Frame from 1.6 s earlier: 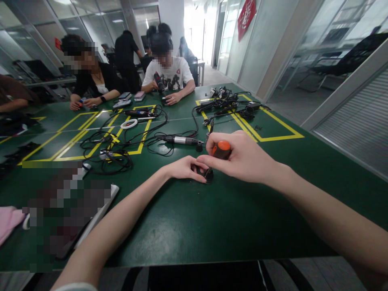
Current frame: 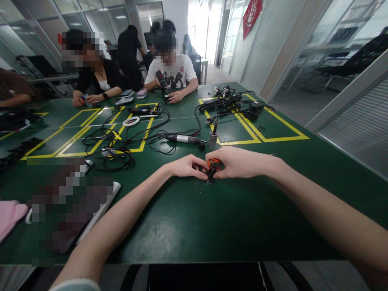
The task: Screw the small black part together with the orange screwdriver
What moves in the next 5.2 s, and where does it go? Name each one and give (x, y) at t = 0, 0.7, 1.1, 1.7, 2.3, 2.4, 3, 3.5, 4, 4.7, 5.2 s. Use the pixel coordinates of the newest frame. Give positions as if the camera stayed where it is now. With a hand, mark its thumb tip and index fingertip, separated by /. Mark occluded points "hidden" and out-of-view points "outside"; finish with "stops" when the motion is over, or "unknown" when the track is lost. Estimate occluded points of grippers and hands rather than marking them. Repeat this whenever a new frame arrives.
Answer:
orange and black screwdriver: (217, 165) (217, 165) (217, 164) (215, 162) (217, 162) (217, 161) (239, 162) (209, 160) (207, 164) stops
small black cap: (210, 172) (209, 172) (210, 173) (210, 171) (209, 172) (209, 171) (228, 171) (227, 179) stops
left hand: (208, 182)/(209, 177) (204, 181)/(207, 174) (194, 183)/(196, 177) (194, 185)/(193, 181) (192, 183)/(191, 184) (194, 182)/(193, 181) (201, 170)/(200, 166) (199, 168)/(199, 165) (207, 159)/(201, 155) (205, 158)/(205, 156) (197, 156)/(199, 156)
right hand: (214, 177)/(215, 172) (217, 178)/(214, 174) (214, 179)/(214, 173) (212, 177)/(213, 170) (214, 176)/(214, 171) (214, 175)/(212, 170) (229, 175)/(228, 171) (216, 163)/(205, 158) (202, 160)/(203, 155) (212, 159)/(213, 161) (230, 187)/(232, 190)

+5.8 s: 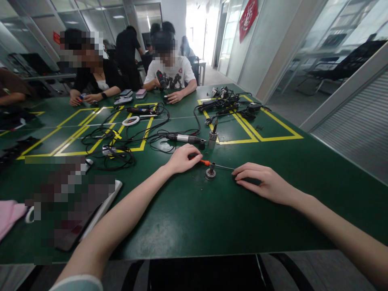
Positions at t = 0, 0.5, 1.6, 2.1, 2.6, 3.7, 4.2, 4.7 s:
small black cap: (236, 177) hidden hidden hidden outside hidden hidden hidden
round metal base with black stem: (210, 172) (211, 174) hidden (349, 174) stops
right hand: (238, 182)/(235, 185) (213, 178)/(214, 180) unknown

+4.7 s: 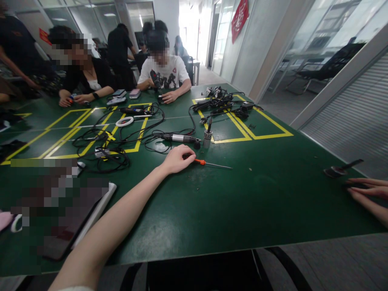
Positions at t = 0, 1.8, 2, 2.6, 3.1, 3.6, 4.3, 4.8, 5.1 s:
orange and black screwdriver: (202, 162) (202, 162) (202, 162) (202, 162) (202, 162) (202, 162) (202, 164) (222, 142) (231, 141)
small black cylindrical assembly: hidden (378, 159) (363, 161) (344, 167) (264, 170) (197, 174) (196, 175) (197, 174) (200, 173)
left hand: (194, 156)/(195, 159) (194, 156)/(195, 159) (195, 156)/(195, 160) (195, 157)/(195, 160) (195, 159)/(196, 160) (193, 158)/(197, 160) (187, 166)/(196, 163) (196, 186)/(203, 177) (197, 187)/(204, 176)
right hand: (345, 191)/(351, 195) (352, 160)/(363, 154) (341, 165)/(354, 158) (330, 172)/(343, 164) (260, 178)/(258, 167) (195, 186)/(188, 173) (206, 166)/(202, 167) (221, 141)/(216, 145) (228, 134)/(218, 141)

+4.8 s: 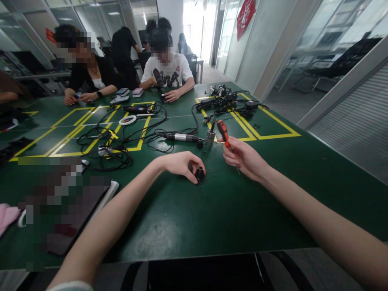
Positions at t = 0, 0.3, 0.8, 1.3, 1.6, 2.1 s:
orange and black screwdriver: (226, 141) (236, 140) (229, 146) (222, 154) (219, 159) (223, 167)
small black cylindrical assembly: (199, 174) (202, 173) (203, 172) (203, 172) (208, 174) (209, 174)
left hand: (199, 186)/(205, 177) (199, 187)/(206, 176) (202, 185)/(208, 174) (202, 185)/(207, 174) (208, 187)/(209, 175) (207, 188)/(208, 176)
right hand: (225, 140)/(220, 145) (232, 133)/(222, 141) (227, 141)/(218, 138) (220, 149)/(212, 143) (216, 164)/(213, 159) (214, 181)/(210, 167)

